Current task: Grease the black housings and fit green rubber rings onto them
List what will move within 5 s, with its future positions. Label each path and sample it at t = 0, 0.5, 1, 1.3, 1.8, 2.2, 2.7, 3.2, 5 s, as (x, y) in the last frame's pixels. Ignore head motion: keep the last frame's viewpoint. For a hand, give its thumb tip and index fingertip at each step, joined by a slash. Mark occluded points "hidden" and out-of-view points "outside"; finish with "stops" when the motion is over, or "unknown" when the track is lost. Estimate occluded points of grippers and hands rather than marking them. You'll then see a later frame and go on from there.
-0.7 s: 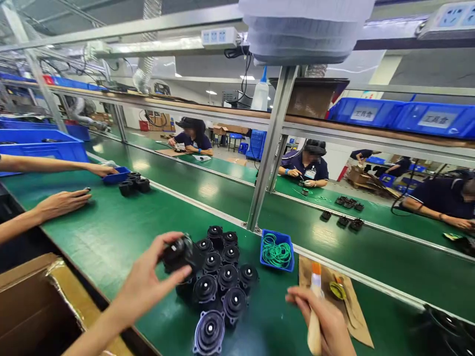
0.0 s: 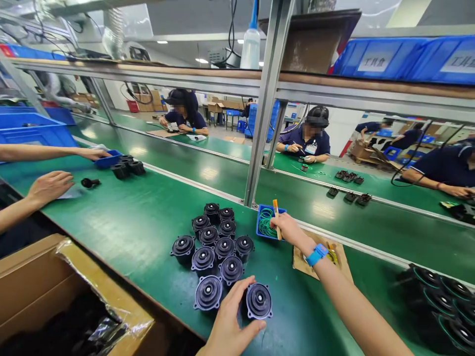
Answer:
wooden brush with orange bristles: (277, 220) (297, 306) (294, 310) (298, 324) (308, 314) (360, 247) (357, 252) (354, 255) (364, 262)
left hand: (256, 321)/(256, 280) (262, 327)/(255, 279) (268, 326)/(255, 302) (262, 321)/(259, 311) (262, 316)/(259, 308) (263, 312)/(253, 281) stops
right hand: (274, 224)/(275, 230) (282, 311)/(276, 316) (274, 314)/(269, 298) (280, 325)/(272, 320) (296, 314)/(284, 305) (369, 242)/(351, 244) unknown

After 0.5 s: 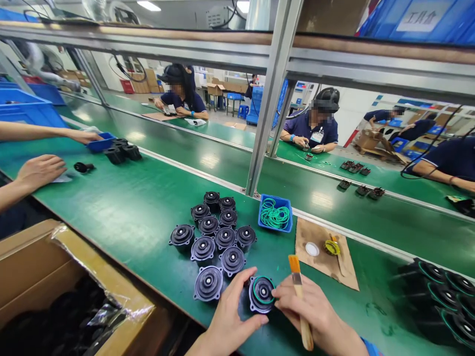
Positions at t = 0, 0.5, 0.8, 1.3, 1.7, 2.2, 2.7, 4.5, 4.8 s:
wooden brush with orange bristles: (301, 302) (296, 305) (300, 318) (312, 310) (367, 242) (362, 245) (358, 248) (368, 255) (353, 265)
left hand: (262, 317)/(255, 271) (269, 318)/(255, 294) (262, 312)/(259, 303) (262, 308)/(259, 300) (262, 302)/(253, 272) stops
right hand: (285, 306)/(277, 311) (275, 308)/(270, 292) (281, 318)/(273, 313) (299, 310)/(287, 300) (379, 238)/(357, 237) unknown

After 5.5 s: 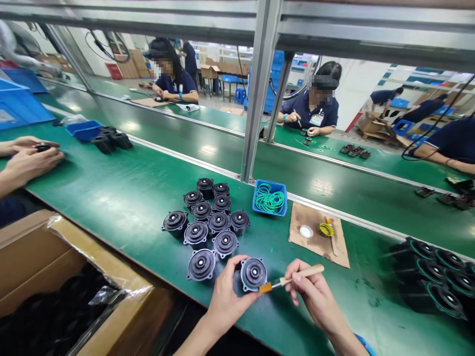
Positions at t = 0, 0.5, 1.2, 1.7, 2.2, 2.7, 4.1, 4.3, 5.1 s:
wooden brush with orange bristles: (292, 278) (294, 270) (297, 267) (299, 276) (300, 283) (311, 291) (293, 320) (288, 343) (294, 335)
black round housing: (253, 274) (253, 273) (256, 285) (256, 287) (256, 290) (258, 291) (261, 293) stops
green rubber ring: (254, 274) (254, 273) (256, 285) (257, 287) (258, 291) (260, 293) (267, 294) stops
left hand: (256, 290)/(247, 261) (256, 290)/(248, 261) (261, 297)/(250, 269) (263, 297)/(251, 273) (259, 295)/(251, 274) (258, 295)/(256, 277) (255, 296)/(264, 275) (259, 298)/(265, 272) (265, 312)/(266, 273)
right hand: (292, 271)/(287, 281) (291, 263)/(287, 273) (294, 259)/(288, 271) (294, 270)/(290, 285) (295, 279)/(288, 286) (303, 286)/(298, 295) (289, 319)/(280, 322) (289, 333)/(278, 349) (290, 330)/(281, 342)

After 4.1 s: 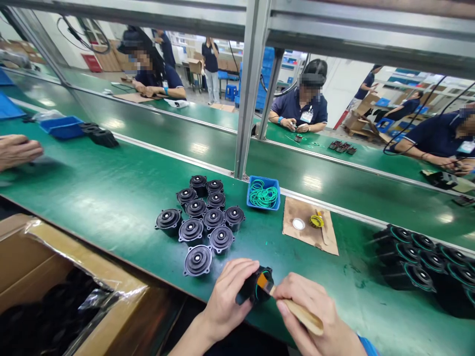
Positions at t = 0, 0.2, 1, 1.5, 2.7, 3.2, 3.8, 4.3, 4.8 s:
wooden brush with orange bristles: (288, 304) (283, 325) (289, 317) (370, 299) (306, 280) (321, 254) (397, 216) (269, 185) (282, 265)
black round housing: (258, 284) (259, 285) (257, 286) (255, 286) (262, 304) (297, 265) hidden hidden hidden
black round housing: (198, 260) (198, 260) (198, 260) (198, 260) (198, 260) (198, 260) (197, 260) (219, 269) (244, 279)
green rubber ring: (263, 284) (265, 285) (264, 285) (255, 286) (265, 304) hidden hidden hidden hidden
left hand: (251, 288)/(260, 266) (255, 289)/(261, 263) (262, 301)/(262, 264) (259, 308)/(248, 266) (263, 332)/(259, 264) (249, 295)/(248, 253) (208, 266)/(184, 241) (218, 280)/(206, 253) (234, 299)/(228, 259)
right hand: (284, 303)/(276, 306) (284, 316)/(275, 332) (285, 313)/(278, 324) (382, 317)/(357, 301) (287, 322)/(301, 307) (301, 278)/(311, 261) (355, 215)/(367, 215) (259, 194)/(263, 196) (259, 265)/(268, 281)

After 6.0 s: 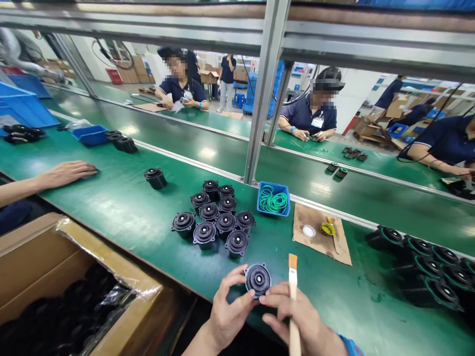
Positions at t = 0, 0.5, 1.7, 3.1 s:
wooden brush with orange bristles: (294, 307) (308, 280) (293, 263) (304, 285)
black round housing: (258, 280) (256, 279) (257, 278) (264, 292)
green rubber ring: (258, 281) (257, 278) (257, 277) (270, 297)
left hand: (249, 294)/(251, 290) (263, 293)/(250, 268) (264, 294)/(252, 269) (254, 292)/(263, 286)
right hand: (279, 316)/(273, 317) (310, 270)/(296, 282) (286, 259)/(280, 273) (298, 278)/(298, 297)

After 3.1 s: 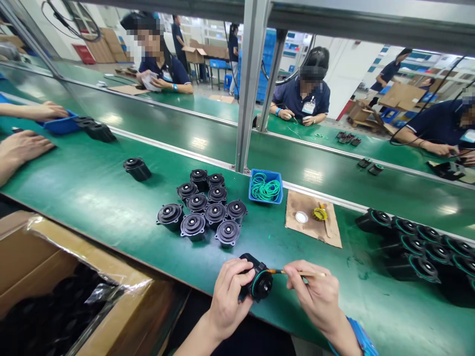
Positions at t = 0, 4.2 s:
wooden brush with orange bristles: (295, 273) (282, 197)
right hand: (289, 266)/(289, 284) (265, 199)/(276, 204)

